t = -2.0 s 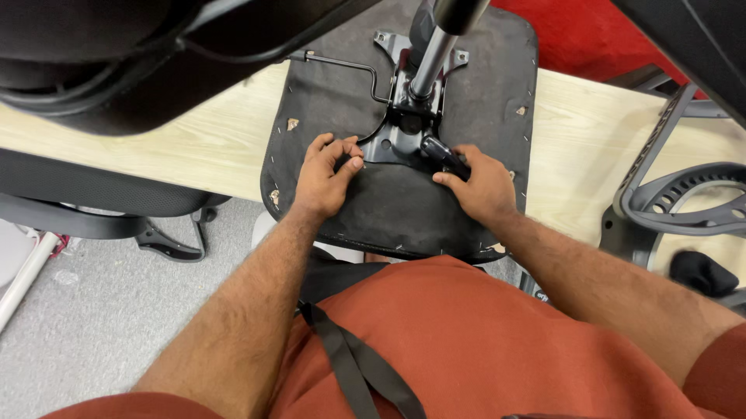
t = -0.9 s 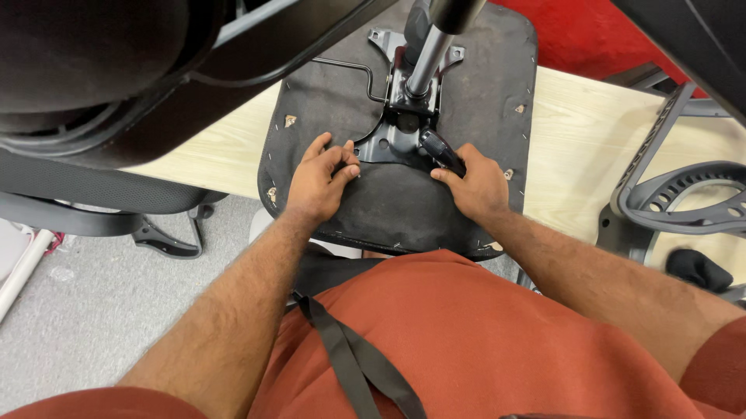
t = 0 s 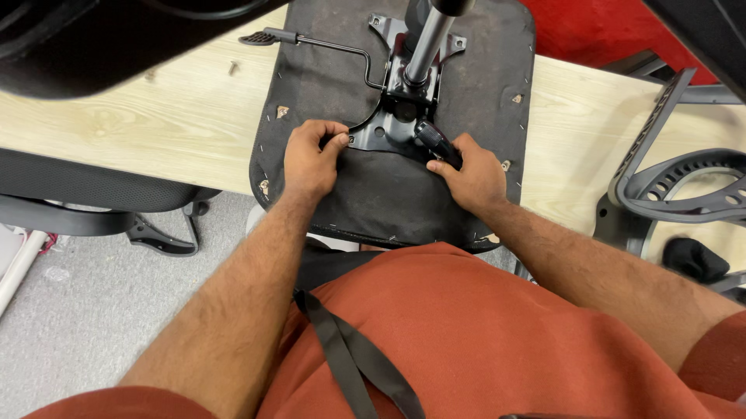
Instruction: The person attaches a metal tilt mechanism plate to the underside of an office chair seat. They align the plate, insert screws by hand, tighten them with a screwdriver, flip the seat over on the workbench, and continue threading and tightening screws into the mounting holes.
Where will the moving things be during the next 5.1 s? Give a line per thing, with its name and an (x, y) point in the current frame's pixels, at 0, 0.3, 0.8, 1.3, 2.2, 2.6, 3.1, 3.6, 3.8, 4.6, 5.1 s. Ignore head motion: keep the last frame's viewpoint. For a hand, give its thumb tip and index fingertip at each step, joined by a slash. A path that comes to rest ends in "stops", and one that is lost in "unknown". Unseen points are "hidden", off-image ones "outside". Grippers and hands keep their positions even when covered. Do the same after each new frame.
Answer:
black-handled screwdriver: (441, 145) (440, 147) (439, 146) (437, 147) (447, 141) (442, 63) (420, 72) (380, 66) (376, 66) (372, 67) (371, 72)
left hand: (346, 138)/(344, 134) (351, 137)/(349, 127) (349, 135)/(347, 124) (353, 139)/(348, 129) (359, 147)/(351, 137) (352, 137)/(349, 131) (353, 139)/(346, 139) (355, 141)/(349, 137) (356, 140)/(348, 137) (355, 141)/(348, 138) (363, 147)/(350, 133)
right hand: (428, 165)/(451, 157) (429, 165)/(451, 156) (428, 165)/(449, 154) (427, 165)/(451, 154) (437, 155)/(450, 139) (416, 82)/(417, 88) (397, 87)/(401, 81) (363, 91)/(374, 65) (357, 89)/(370, 73) (354, 90)/(366, 71) (351, 97)/(370, 54)

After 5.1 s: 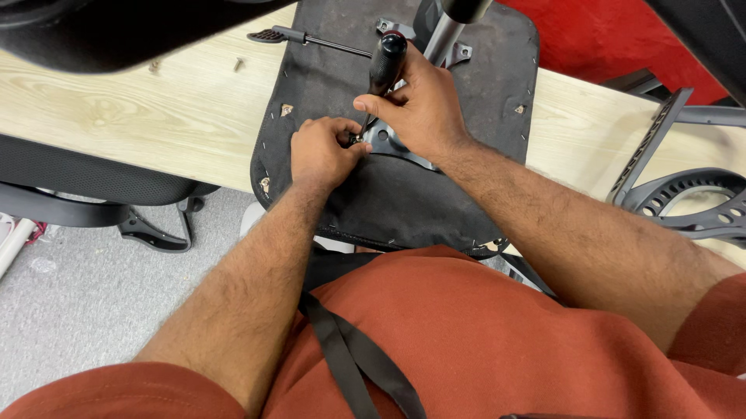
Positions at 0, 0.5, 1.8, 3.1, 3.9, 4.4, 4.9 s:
black-handled screwdriver: (381, 77) (382, 77) (372, 73) (368, 82) (350, 76) (353, 82) (331, 86)
right hand: (360, 100)/(381, 59) (363, 103)/(359, 80) (363, 104)/(369, 73) (344, 106)/(357, 100) (343, 111)/(354, 101) (347, 110)/(340, 85) (328, 119)/(344, 102)

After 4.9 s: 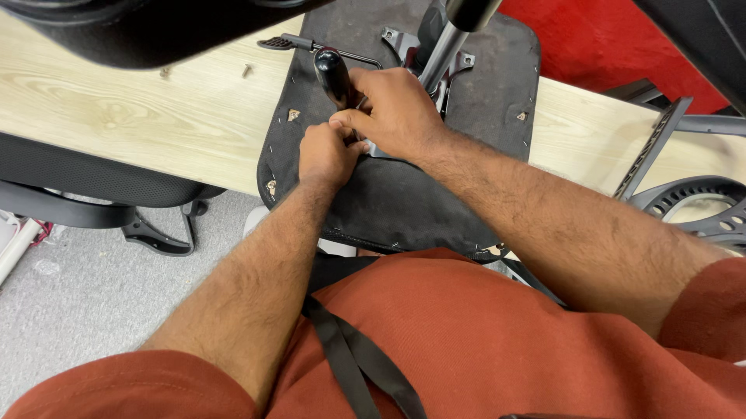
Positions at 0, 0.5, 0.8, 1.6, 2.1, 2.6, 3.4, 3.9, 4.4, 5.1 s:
black-handled screwdriver: (337, 88) (332, 100) (330, 97) (335, 90) (343, 73) (342, 76) (331, 88) (337, 77) (342, 72) (359, 83)
left hand: (368, 147)/(355, 140) (361, 138)/(352, 133) (365, 143)/(355, 138) (367, 141)/(353, 136) (369, 149)/(360, 139) (368, 148)/(355, 144) (365, 144)/(354, 133) (366, 148)/(360, 136) (364, 148)/(361, 136) (363, 46)/(343, 14)
right hand: (333, 120)/(349, 104) (331, 126)/(346, 107) (328, 129)/(347, 108) (325, 126)/(348, 102) (341, 103)/(342, 91) (332, 111)/(335, 63) (327, 113)/(327, 88) (334, 120)/(345, 96) (345, 101)/(336, 81) (332, 119)/(363, 100)

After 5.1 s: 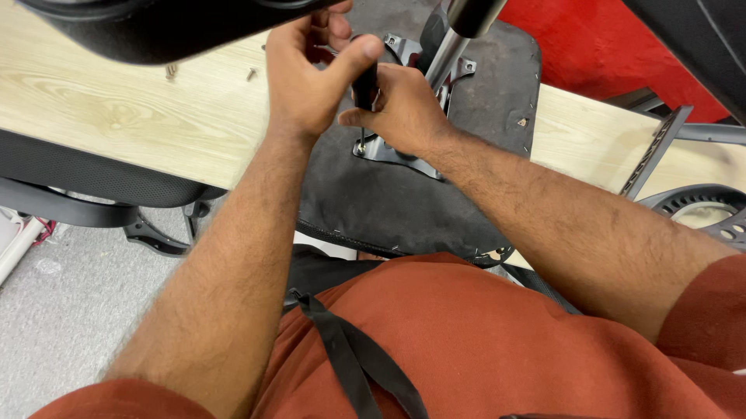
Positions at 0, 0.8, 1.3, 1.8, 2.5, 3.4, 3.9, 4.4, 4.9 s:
black-handled screwdriver: (364, 86) (363, 88) (362, 91) (367, 92) (372, 94) (373, 90) (377, 93) (369, 91) (375, 97)
left hand: (368, 50)/(348, 19) (382, 62)/(369, 25) (386, 69)/(378, 38) (391, 71)/(382, 50) (404, 90)/(395, 54) (398, 79)/(383, 48) (384, 63)/(393, 46) (379, 64)/(387, 46) (390, 68)/(396, 44)
right hand: (337, 122)/(368, 103) (356, 123)/(370, 97) (355, 115)/(358, 93) (362, 117)/(359, 102) (360, 129)/(372, 101) (364, 118)/(360, 106) (361, 118)/(358, 104) (364, 118)/(359, 101) (357, 127)/(362, 95)

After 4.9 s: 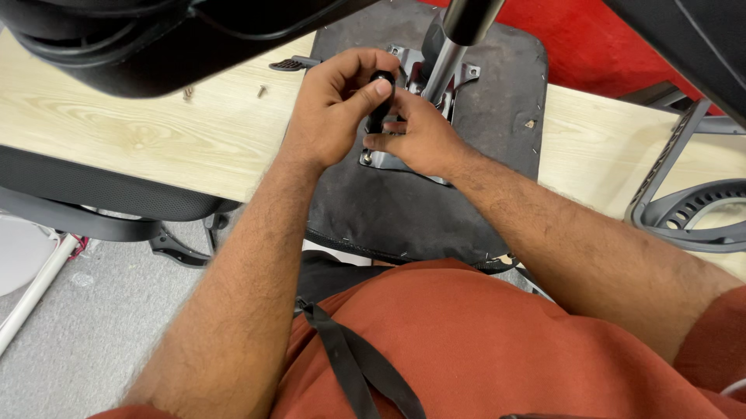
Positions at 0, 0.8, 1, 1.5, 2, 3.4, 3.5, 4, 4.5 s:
left hand: (390, 82)/(395, 58) (404, 108)/(396, 76) (405, 110)/(396, 64) (412, 116)/(400, 81) (394, 99)/(392, 79) (396, 105)/(388, 71) (386, 90)/(384, 69) (396, 103)/(386, 65) (408, 109)/(397, 72)
right hand: (361, 139)/(365, 108) (367, 137)/(370, 125) (366, 142)/(375, 116) (361, 147)/(370, 119) (363, 138)/(369, 127) (364, 142)/(381, 121) (361, 134)/(368, 107) (360, 144)/(374, 119) (363, 141)/(377, 125)

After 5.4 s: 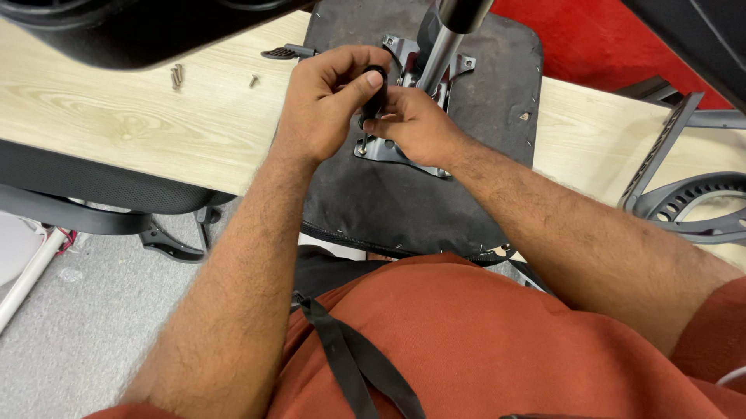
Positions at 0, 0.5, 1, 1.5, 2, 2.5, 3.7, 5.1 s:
left hand: (378, 75)/(385, 59) (399, 92)/(388, 65) (402, 97)/(392, 61) (404, 98)/(392, 72) (398, 90)/(392, 71) (385, 72)/(395, 58) (392, 80)/(384, 58) (381, 70)/(381, 56)
right hand: (363, 124)/(358, 114) (361, 135)/(372, 101) (362, 134)/(373, 105) (362, 132)/(382, 117) (363, 130)/(371, 114) (362, 122)/(365, 110) (359, 127)/(369, 111) (357, 122)/(361, 110)

